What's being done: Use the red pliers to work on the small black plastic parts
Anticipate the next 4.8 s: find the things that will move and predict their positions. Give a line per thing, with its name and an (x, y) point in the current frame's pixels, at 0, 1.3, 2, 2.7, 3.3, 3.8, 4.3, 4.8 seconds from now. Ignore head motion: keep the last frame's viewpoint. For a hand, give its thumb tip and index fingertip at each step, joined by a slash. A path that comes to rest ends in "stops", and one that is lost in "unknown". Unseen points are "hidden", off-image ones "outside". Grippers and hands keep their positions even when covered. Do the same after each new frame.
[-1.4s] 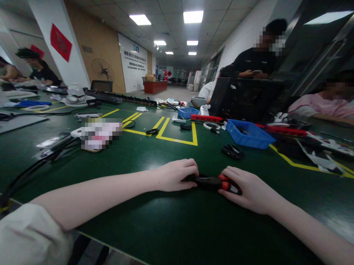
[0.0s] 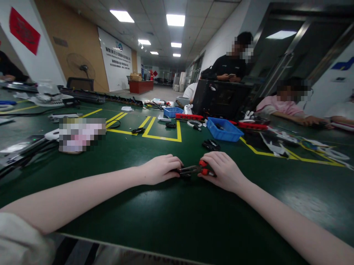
red-handled needle-nose pliers: (203, 169) (190, 156) (189, 159) (189, 155) (188, 160) stops
small black plastic part: (183, 173) (177, 171) (174, 170) stops
left hand: (178, 175)/(180, 174) (180, 177)/(178, 171) (180, 179)/(173, 170) (181, 177)/(181, 169) (181, 182)/(177, 173) (183, 179)/(176, 171) (183, 180)/(172, 171) (183, 177)/(171, 172)
right hand: (202, 171)/(200, 161) (190, 152)/(183, 151) (186, 155)/(180, 152) (189, 152)/(182, 144) (187, 157)/(184, 153) (186, 158)/(186, 157) stops

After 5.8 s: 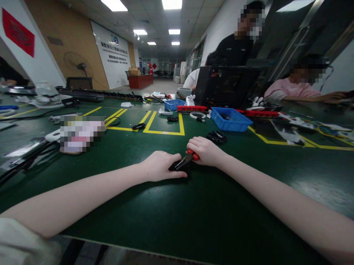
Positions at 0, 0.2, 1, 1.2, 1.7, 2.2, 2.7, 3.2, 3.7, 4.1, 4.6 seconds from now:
left hand: (187, 176)/(175, 167) (188, 176)/(175, 167) (186, 172)/(176, 164) (184, 170)/(182, 156) (183, 168)/(181, 158) (185, 168)/(182, 161) (185, 166)/(183, 160) (184, 169)/(181, 162) stops

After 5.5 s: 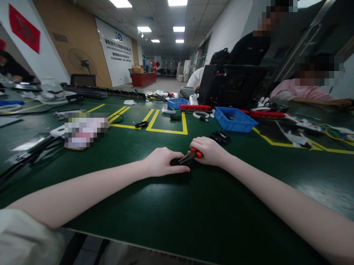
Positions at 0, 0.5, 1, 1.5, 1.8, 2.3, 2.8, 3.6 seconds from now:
left hand: (189, 169)/(183, 165) (188, 169)/(184, 162) (189, 166)/(184, 161) (189, 166)/(185, 160) (189, 166)/(186, 160) (189, 170)/(183, 164) (189, 168)/(184, 163) (188, 165)/(185, 157)

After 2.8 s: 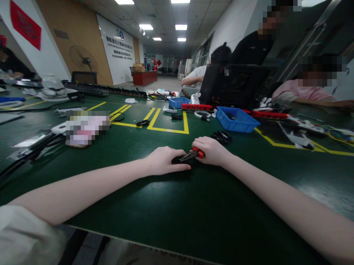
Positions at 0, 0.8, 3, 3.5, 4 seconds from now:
red-handled needle-nose pliers: (198, 152) (197, 152) (194, 145) (199, 147) (203, 151)
right hand: (193, 153)/(195, 153) (194, 153)/(195, 152) (191, 149)/(195, 145) (205, 159)/(202, 142) (215, 165)/(215, 141)

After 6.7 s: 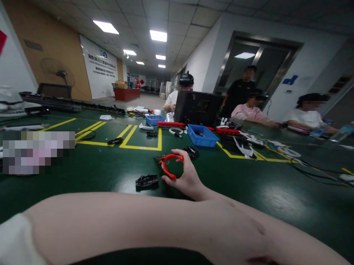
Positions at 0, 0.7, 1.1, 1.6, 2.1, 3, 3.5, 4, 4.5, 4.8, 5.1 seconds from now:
red-handled needle-nose pliers: (165, 162) (167, 160) (168, 164) (169, 159) (163, 164) (163, 168) stops
small black plastic part: (147, 182) (145, 177) (144, 174) (138, 162) (135, 163) (138, 168) stops
left hand: outside (142, 178)/(148, 177) (142, 175)/(149, 171) (136, 165)/(138, 163) (138, 166)/(140, 163) (140, 172)/(140, 171) (139, 173)/(140, 171) (140, 174)/(138, 170) (139, 174)/(138, 172) (138, 173)/(140, 171) (136, 173)/(140, 170)
right hand: (163, 176)/(173, 151) (170, 170)/(174, 152) (174, 173)/(171, 158) (169, 167)/(173, 159) (167, 175)/(166, 159) (168, 177)/(166, 161) stops

